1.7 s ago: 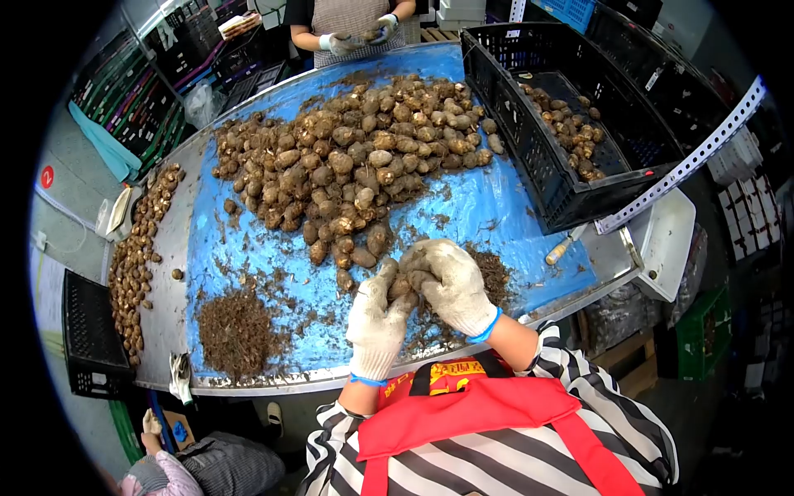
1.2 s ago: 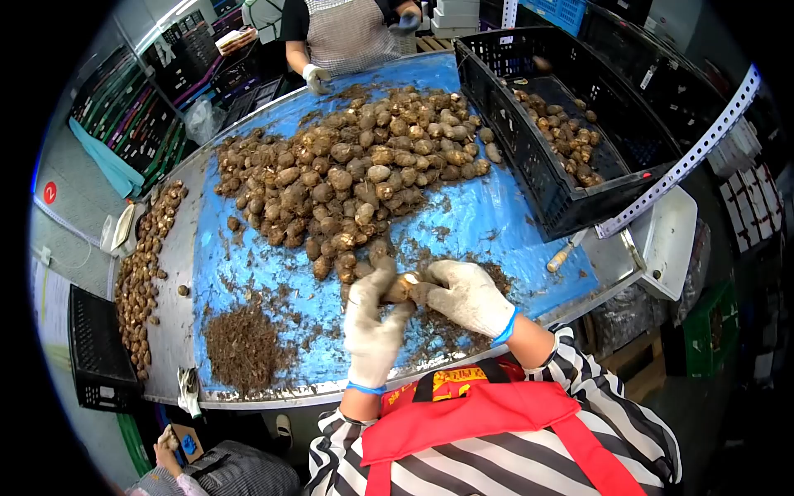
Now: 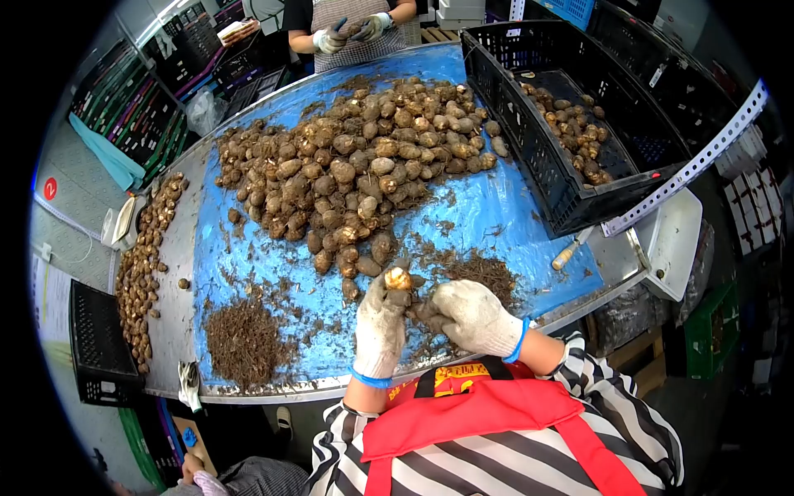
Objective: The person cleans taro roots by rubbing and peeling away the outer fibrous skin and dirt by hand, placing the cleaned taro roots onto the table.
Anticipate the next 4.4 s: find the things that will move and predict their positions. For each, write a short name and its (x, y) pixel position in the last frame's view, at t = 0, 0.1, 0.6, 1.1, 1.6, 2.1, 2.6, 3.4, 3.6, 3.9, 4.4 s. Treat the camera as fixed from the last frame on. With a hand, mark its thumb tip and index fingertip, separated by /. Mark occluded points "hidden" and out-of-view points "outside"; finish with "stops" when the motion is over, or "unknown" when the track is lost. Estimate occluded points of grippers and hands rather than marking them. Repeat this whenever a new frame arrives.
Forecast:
brown taro root with pale tip: (398, 281) (399, 282) (424, 311) (425, 306) (422, 304) (410, 301) (408, 292) (422, 294) (422, 296) (403, 283) (419, 291)
left hand: (404, 294)/(399, 265) (404, 291)/(398, 263) (427, 327)/(423, 309) (423, 329)/(420, 277) (433, 321)/(419, 285) (417, 317)/(403, 270) (408, 303)/(400, 265) (426, 311)/(411, 272) (419, 312)/(412, 277) (407, 296)/(390, 265) (423, 306)/(405, 263)
right hand: (439, 315)/(435, 314) (445, 305)/(442, 303) (436, 304)/(431, 297) (453, 298)/(440, 278) (442, 296)/(440, 289) (432, 306)/(420, 283) (435, 297)/(427, 275) (430, 291)/(432, 280) (438, 294)/(440, 286) (438, 297)/(433, 290) (440, 288)/(432, 276)

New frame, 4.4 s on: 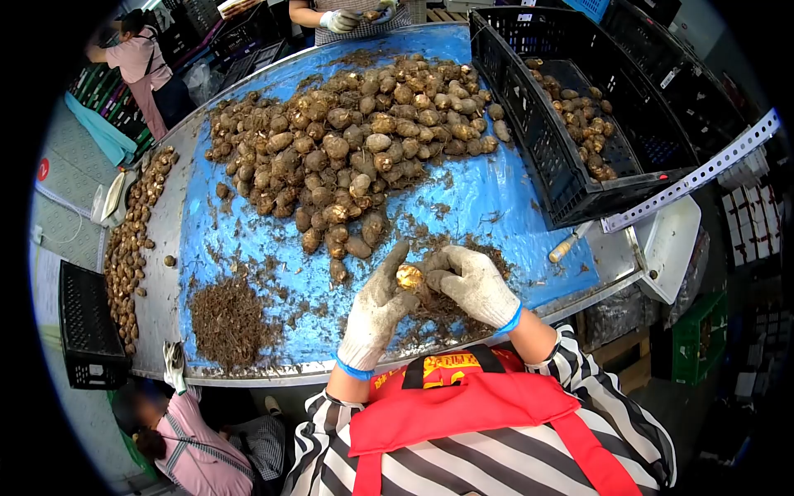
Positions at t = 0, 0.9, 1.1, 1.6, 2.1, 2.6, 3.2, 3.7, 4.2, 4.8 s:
brown taro root with pale tip: (411, 278) (411, 277) (416, 275) (418, 275) (405, 278) (414, 291) (403, 281) (327, 263) hidden hidden
left hand: (415, 296)/(398, 247) (393, 275)/(397, 250) (398, 279)/(395, 254) (419, 295)/(407, 262) (392, 289)/(407, 265) (403, 291)/(414, 278) (382, 283)/(405, 261) (304, 268)/(328, 251) (241, 258)/(236, 227) (492, 295)/(431, 284)
right hand: (434, 277)/(426, 262) (433, 297)/(442, 280) (430, 291)/(438, 284) (435, 276)/(435, 277) (462, 238)/(449, 231) (435, 268)/(419, 258) (441, 260)/(431, 257) (447, 287)/(462, 288) (458, 290)/(464, 288) (456, 299)/(461, 297)

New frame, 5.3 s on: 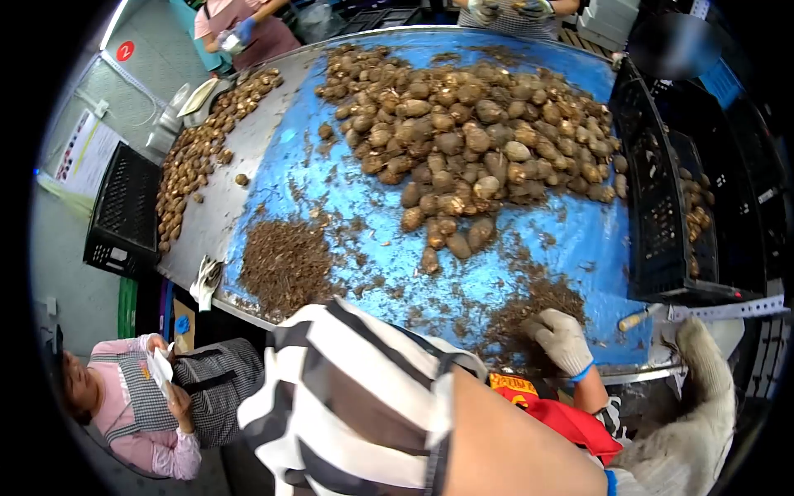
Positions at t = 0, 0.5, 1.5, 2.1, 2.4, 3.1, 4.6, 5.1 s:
brown taro root with pinkish-white tip: hidden hidden (488, 257) (503, 279) (506, 300) (481, 309) (509, 292) (528, 322)
left hand: (574, 436)/(618, 396) (503, 310)/(500, 303) (478, 270)/(475, 236) (498, 296)/(490, 259) (493, 327)/(499, 281) (473, 321)/(476, 284) (502, 300)/(504, 272) (526, 316)/(521, 293)
right hand: (532, 331)/(530, 326) (531, 243)/(536, 210) (497, 270)/(498, 238) (530, 283)/(519, 271) (522, 309)/(518, 297) (504, 322)/(506, 306) (537, 328)/(542, 320) (547, 317)/(537, 302)

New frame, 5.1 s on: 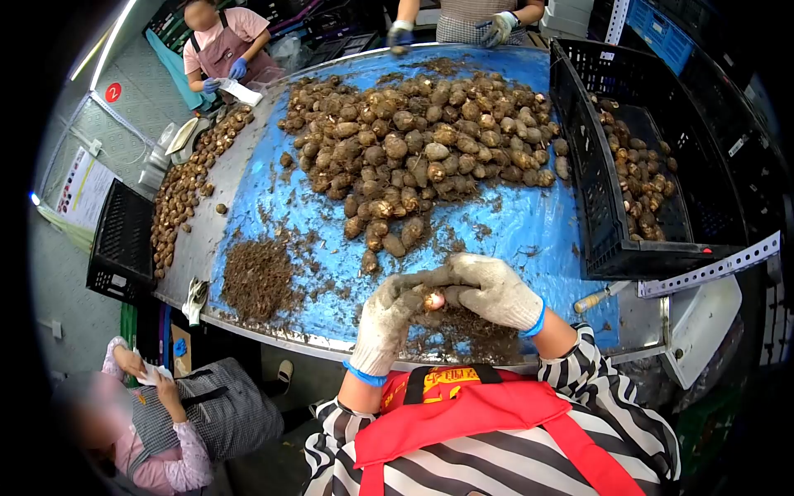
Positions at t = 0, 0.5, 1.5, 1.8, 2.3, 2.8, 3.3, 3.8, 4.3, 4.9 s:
left hand: (419, 291)/(426, 274) (422, 302)/(426, 290) (438, 312)/(429, 272) (446, 320)/(436, 278) (437, 315)/(426, 273) (434, 317)/(428, 279) (435, 325)/(427, 282) (440, 320)/(437, 286) (424, 301)/(429, 282) (404, 309)/(411, 301)
right hand: (454, 295)/(439, 281) (447, 302)/(438, 295) (457, 282)/(448, 267) (449, 303)/(442, 293) (461, 290)/(451, 280) (462, 287)/(455, 278) (457, 295)/(448, 285) (456, 296)/(453, 289) (447, 317)/(439, 285) (444, 324)/(436, 292)

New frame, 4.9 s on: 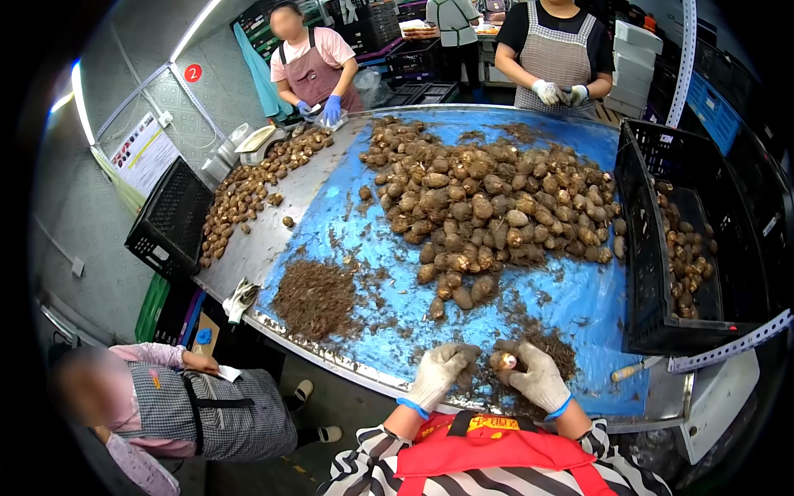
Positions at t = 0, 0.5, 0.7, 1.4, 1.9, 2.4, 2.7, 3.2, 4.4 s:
brown taro root with pinkish-white tip: (502, 361) (492, 352) (492, 349) (498, 347) (486, 340) (490, 347) (472, 347) (466, 339) (486, 348)
left hand: (468, 357)/(474, 351) (486, 357)/(497, 338) (486, 357)/(492, 335) (494, 362)/(491, 329) (493, 350)/(487, 323) (479, 363)/(482, 327) (476, 350)/(467, 325) (467, 354)/(461, 319) (487, 367)/(483, 330)
right hand: (504, 376)/(502, 346) (506, 359)/(503, 342) (510, 356)/(507, 341) (511, 349)/(511, 343) (515, 363)/(512, 349) (499, 353)/(500, 352) (499, 379)/(493, 378) (504, 356)/(499, 342) (497, 357)/(493, 344)

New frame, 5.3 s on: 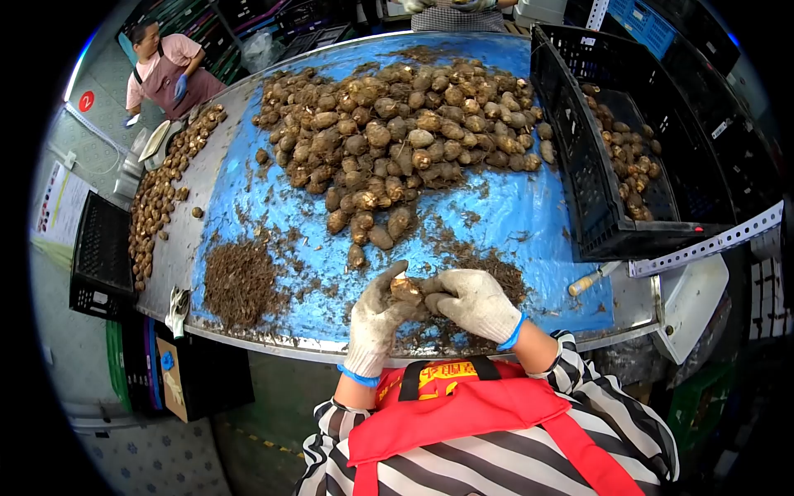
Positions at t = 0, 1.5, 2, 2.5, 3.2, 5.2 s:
brown taro root with pinkish-white tip: (406, 289) (412, 286) (426, 286) (436, 299) (425, 296) (384, 303)
left hand: (416, 304)/(400, 268) (414, 305)/(398, 264) (409, 300)/(404, 269) (433, 314)/(419, 277) (427, 313)/(409, 278) (370, 297)/(379, 293)
right hand: (431, 300)/(427, 290) (434, 299)/(426, 277) (428, 297)/(427, 277) (444, 287)/(432, 290) (444, 283)/(431, 284) (458, 303)/(455, 302)

